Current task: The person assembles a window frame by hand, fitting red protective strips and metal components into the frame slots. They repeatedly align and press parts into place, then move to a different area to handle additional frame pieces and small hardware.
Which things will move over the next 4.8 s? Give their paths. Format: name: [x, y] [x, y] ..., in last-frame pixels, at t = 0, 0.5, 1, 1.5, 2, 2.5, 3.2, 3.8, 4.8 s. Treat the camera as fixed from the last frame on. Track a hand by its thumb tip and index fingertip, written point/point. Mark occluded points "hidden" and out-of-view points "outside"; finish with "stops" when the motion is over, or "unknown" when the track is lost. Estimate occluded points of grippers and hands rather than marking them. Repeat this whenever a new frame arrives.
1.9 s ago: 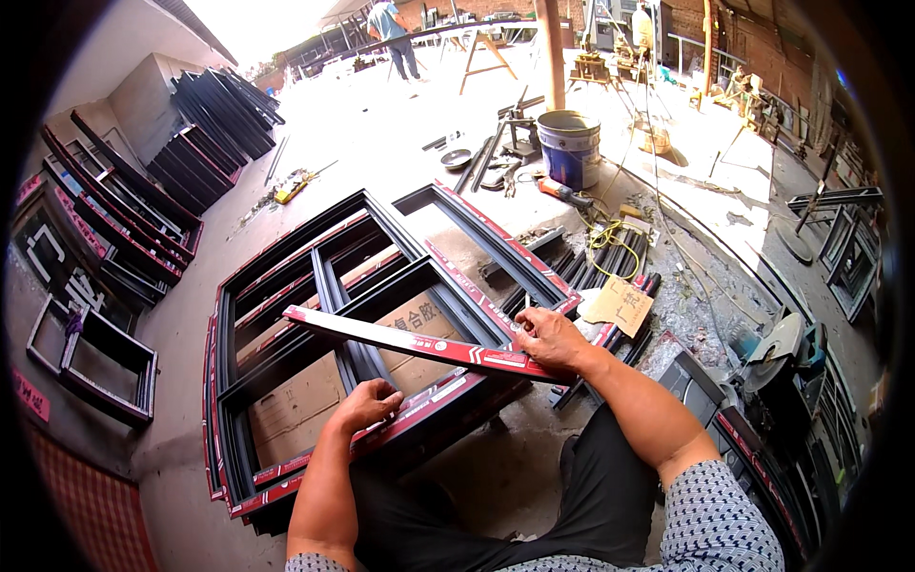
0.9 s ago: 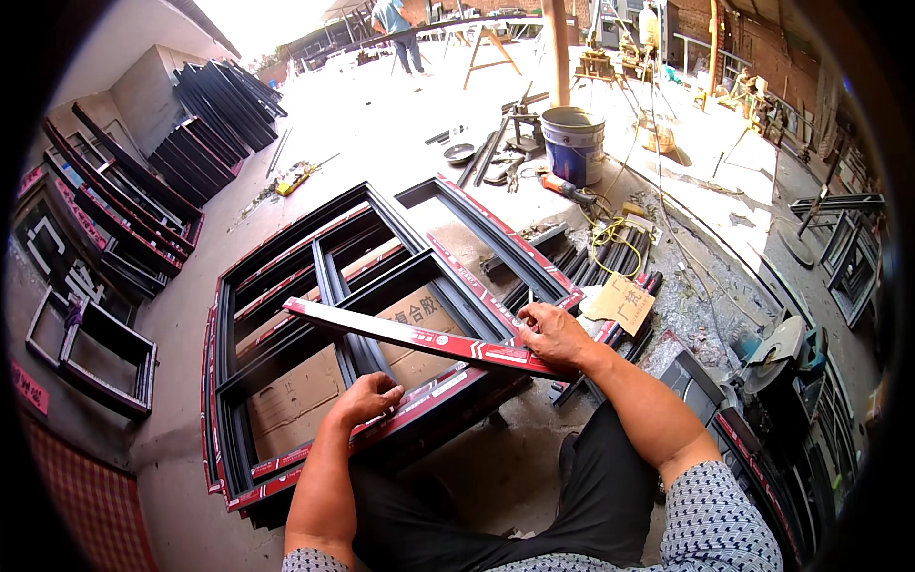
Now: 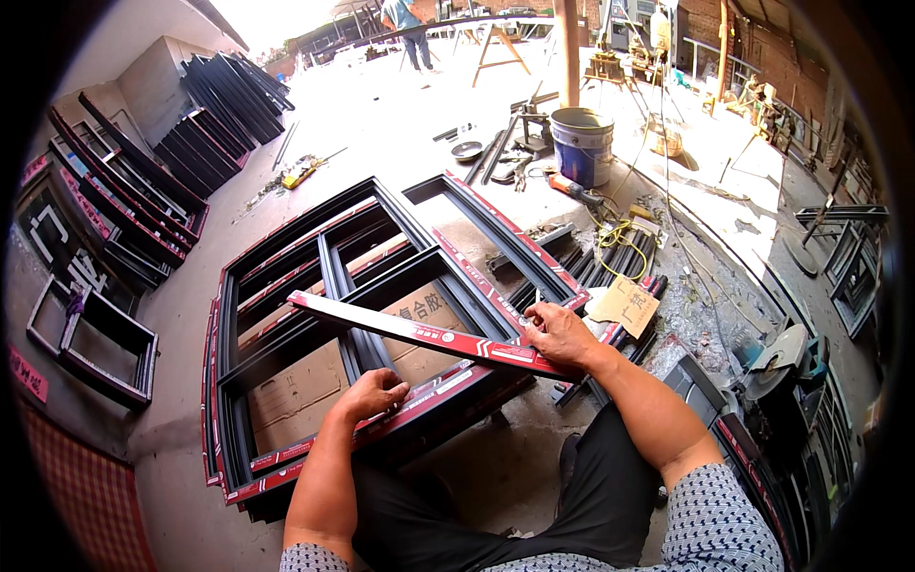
left hand: [408, 385]/[401, 390] [409, 385]/[401, 390] [408, 386]/[401, 390] [408, 386]/[401, 389] [412, 385]/[404, 391] [409, 365]/[402, 365] [413, 350]/[403, 321] [418, 359]/[406, 327] [423, 358]/[418, 320]

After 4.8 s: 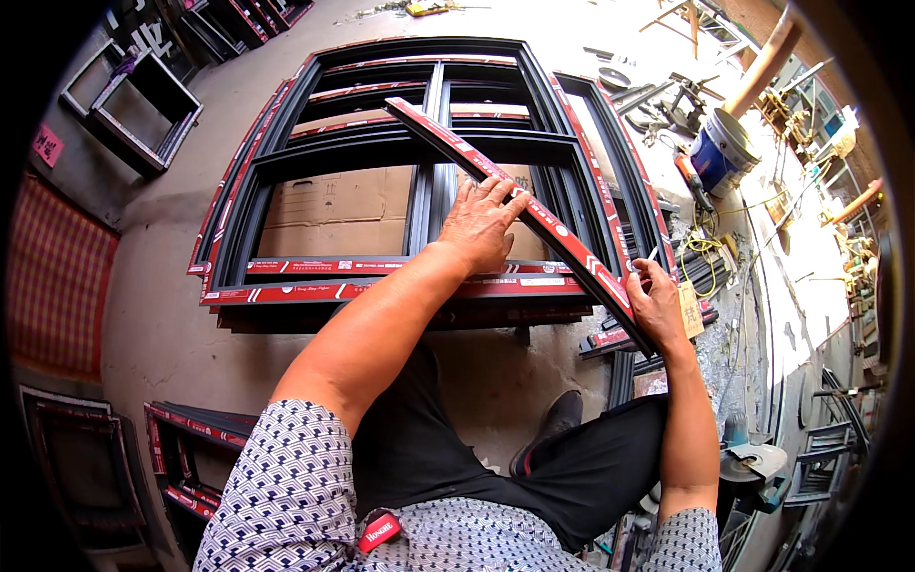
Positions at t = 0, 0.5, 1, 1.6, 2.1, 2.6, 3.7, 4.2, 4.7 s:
black frame profile with red protective film: [529, 210] [530, 211] [531, 212] [529, 207] [527, 209] [501, 216] [483, 216] stops
left hand: [508, 236]/[525, 196] [506, 234]/[521, 196] [506, 231]/[524, 194] [513, 212]/[533, 191] [514, 212]/[529, 196] [499, 219]/[506, 207] [460, 214]/[465, 197] [469, 220]/[475, 201] [492, 235]/[505, 198]
right hand: [632, 276]/[636, 265] [632, 274]/[637, 263] [630, 274]/[636, 262] [633, 272]/[637, 261] [635, 272]/[642, 259] [637, 272]/[644, 256] [622, 266]/[624, 263] [617, 261]/[622, 257] [626, 262]/[633, 255]

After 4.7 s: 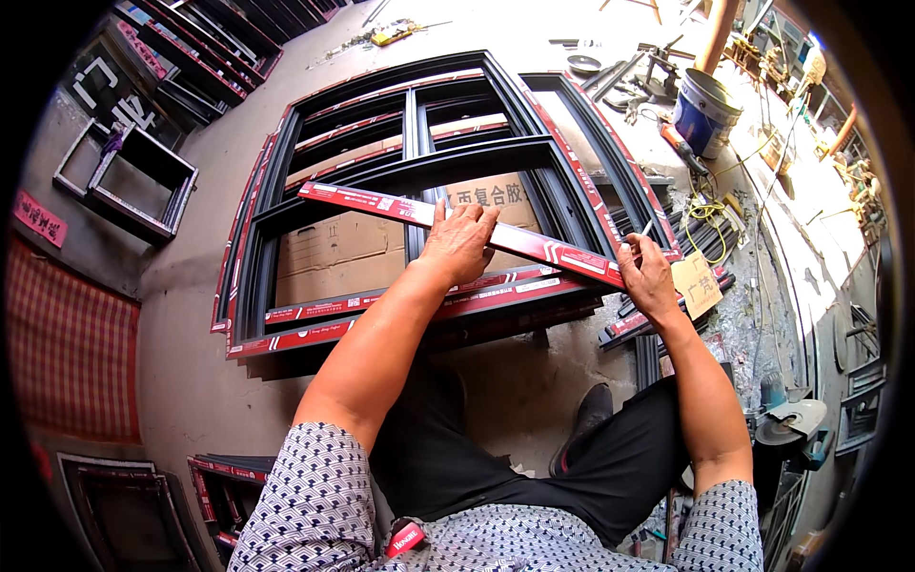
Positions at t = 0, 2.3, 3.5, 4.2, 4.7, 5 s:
left hand: [486, 248]/[493, 210] [515, 255]/[509, 223] [499, 253]/[506, 236] stops

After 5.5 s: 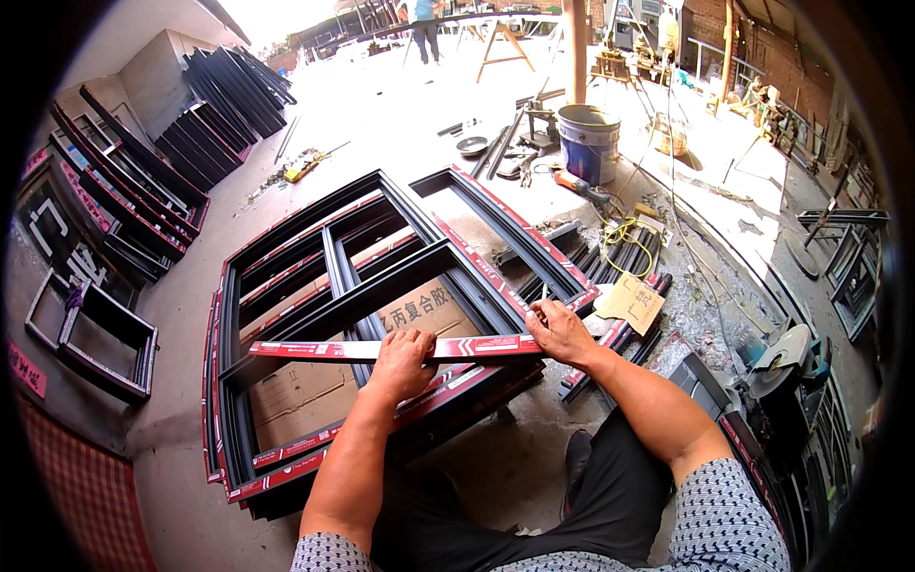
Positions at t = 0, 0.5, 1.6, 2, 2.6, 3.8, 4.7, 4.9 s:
black frame profile with red protective film: [400, 349] [400, 350] [400, 350] [401, 351] [429, 347] [419, 336] [411, 347] [422, 343]
cigarette: [545, 292] [544, 292] [546, 291] [548, 291] [543, 288] [631, 486] [690, 452] [705, 439]
left hand: [432, 363]/[431, 346] [432, 364]/[431, 345] [433, 365]/[431, 344] [433, 366]/[432, 343] [428, 363]/[426, 337] [398, 346]/[402, 327] [399, 351]/[404, 334] [405, 349]/[407, 334]
right hand: [527, 318]/[533, 309] [527, 319]/[533, 309] [527, 319]/[535, 305] [527, 318]/[535, 305] [518, 322]/[528, 304] [621, 491]/[626, 489] [731, 529]/[751, 476] [736, 515]/[757, 454]

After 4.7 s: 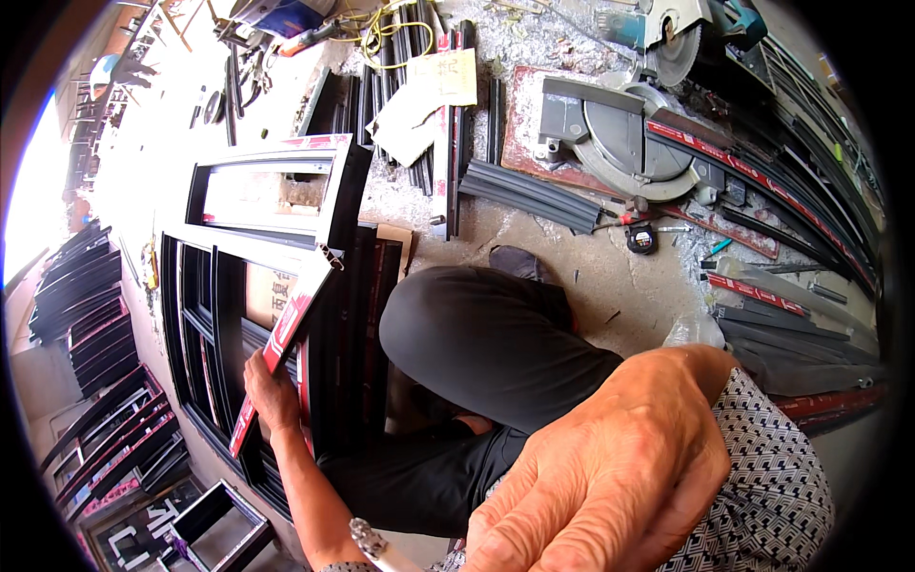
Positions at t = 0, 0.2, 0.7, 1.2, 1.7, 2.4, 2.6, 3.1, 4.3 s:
black frame profile with red protective film: [277, 347] [280, 336] [278, 343] [287, 354] [290, 352] [298, 355] [307, 359] [313, 370] [178, 403]
short grey metal strips: [529, 194] [529, 194] [530, 188] [526, 193] [526, 192] [537, 195] [562, 207] [595, 219] [740, 151]
left hand: [275, 361]/[263, 348] [274, 357]/[263, 345] [275, 360]/[265, 349] [284, 370]/[271, 354] [291, 364]/[277, 348] [300, 368]/[284, 352] [309, 372]/[289, 353] [303, 389]/[293, 369] [184, 422]/[196, 434]
right hand: outside outside [546, 216]/[566, 188] [560, 229]/[572, 194] [565, 229]/[572, 201] [573, 236]/[580, 213] [586, 246]/[594, 225] [619, 273]/[636, 251] [809, 269]/[811, 255]

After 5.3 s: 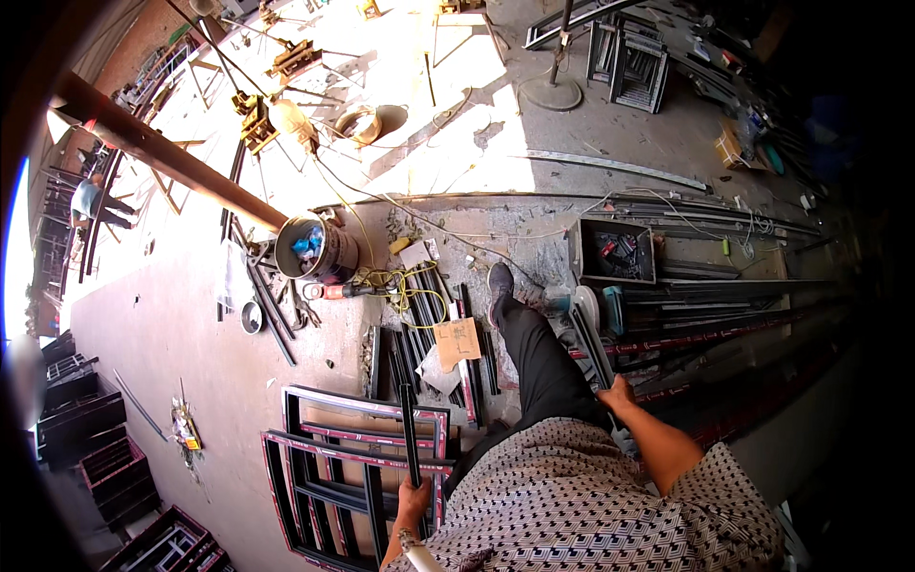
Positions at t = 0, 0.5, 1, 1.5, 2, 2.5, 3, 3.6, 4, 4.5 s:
black frame profile with red protective film: [413, 475] [412, 345] [407, 205] [389, 141] [361, 76] [369, 61] [341, 42] [308, 24] [325, 22] [302, 30]
short grey metal strips: [595, 355] [583, 203] [594, 215] [548, 133] [455, 30] [448, 10] [429, 8] outside outside [324, 3]
left hand: [427, 477]/[425, 483] [426, 353]/[421, 365] [425, 209]/[422, 219] [400, 142]/[396, 149] [370, 75]/[367, 75] [378, 58]/[378, 60] [349, 39]/[349, 41] [315, 22]/[314, 22] [336, 17]/[336, 16] [307, 25]/[308, 26]
right hand: [597, 392]/[612, 383] [590, 233]/[601, 230] [599, 244]/[608, 242] [551, 146]/[567, 149] [461, 38]/[473, 38] [454, 16]/[462, 17] [432, 7]/[440, 8] outside outside outside

